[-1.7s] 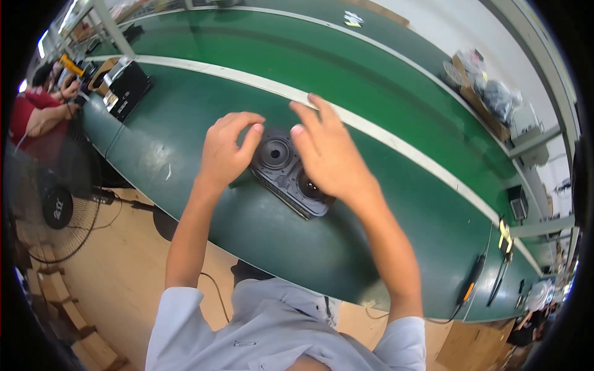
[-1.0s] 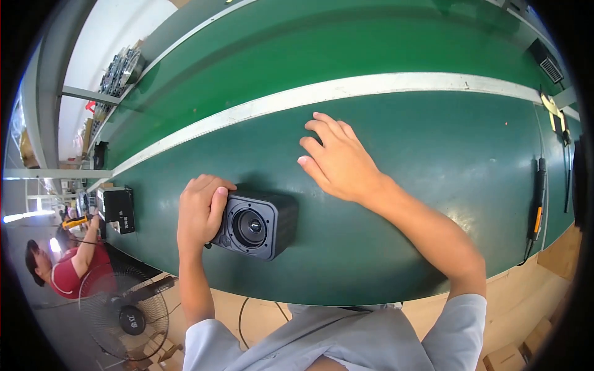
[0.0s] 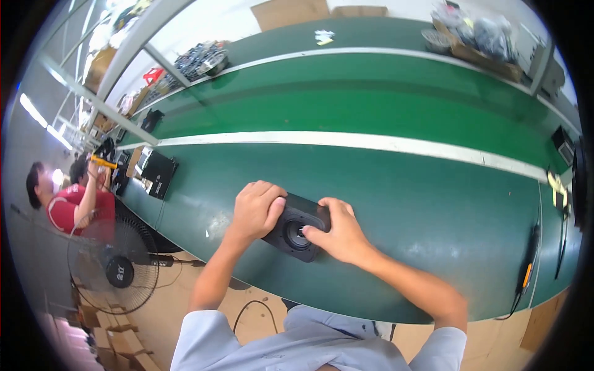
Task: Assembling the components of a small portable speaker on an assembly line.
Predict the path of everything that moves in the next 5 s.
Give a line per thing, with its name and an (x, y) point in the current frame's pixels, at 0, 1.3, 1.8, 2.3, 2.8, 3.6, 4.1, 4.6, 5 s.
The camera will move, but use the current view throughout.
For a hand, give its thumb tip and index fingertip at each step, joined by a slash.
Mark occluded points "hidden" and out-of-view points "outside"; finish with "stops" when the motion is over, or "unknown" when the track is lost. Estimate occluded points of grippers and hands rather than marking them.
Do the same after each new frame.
black portable speaker with wrist strap: (297, 225) (418, 85) (441, 97) (440, 100) (450, 98) (410, 99) (318, 106) (294, 126) (301, 120)
left hand: (281, 198)/(282, 194) (287, 163)/(282, 130) (277, 166)/(276, 137) (288, 164)/(288, 141) (286, 163)/(288, 139) (324, 126)/(304, 112) (344, 129)/(293, 94) (367, 168)/(307, 100) (365, 155)/(299, 90)
right hand: (305, 234)/(323, 203) (416, 102)/(421, 83) (422, 73)/(428, 64) (426, 81)/(430, 67) (458, 63)/(465, 57) (422, 90)/(421, 87) (371, 163)/(362, 103) (359, 137)/(361, 79) (392, 117)/(373, 83)

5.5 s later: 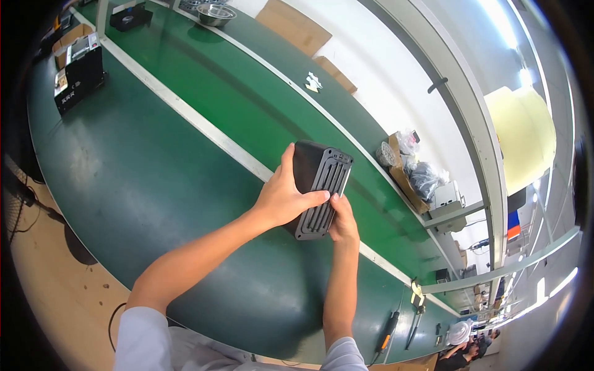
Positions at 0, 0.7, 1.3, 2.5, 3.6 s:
black portable speaker with wrist strap: (317, 189) (349, 177) (380, 201) (403, 215) (403, 215)
left hand: (326, 193)/(289, 146) (298, 149)/(278, 115) (264, 121)/(268, 116) (336, 292)/(335, 266) (333, 286)/(337, 243)
right hand: (331, 194)/(321, 183) (367, 173)/(351, 174) (354, 188)/(330, 205) (322, 216)/(324, 225) (326, 216)/(329, 218)

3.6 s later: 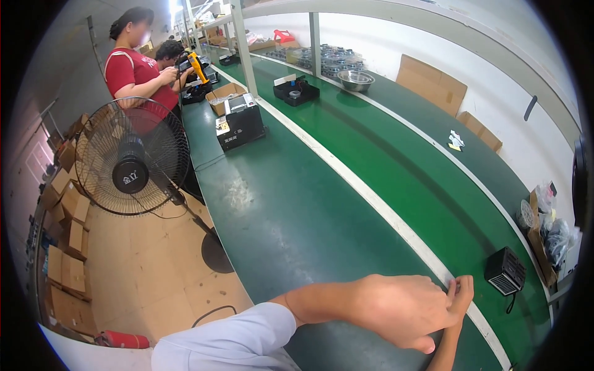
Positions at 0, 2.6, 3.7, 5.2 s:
left hand: (422, 339)/(444, 297) (425, 347)/(431, 324) outside outside

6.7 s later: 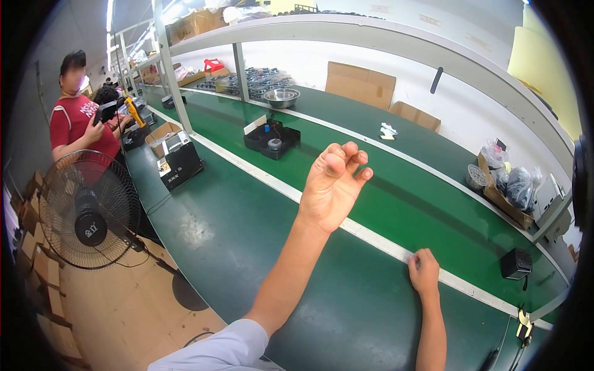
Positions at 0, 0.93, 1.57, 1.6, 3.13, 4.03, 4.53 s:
left hand: (327, 162)/(338, 156) (334, 149)/(350, 153) (324, 160)/(329, 161) (324, 160)/(328, 161) unknown

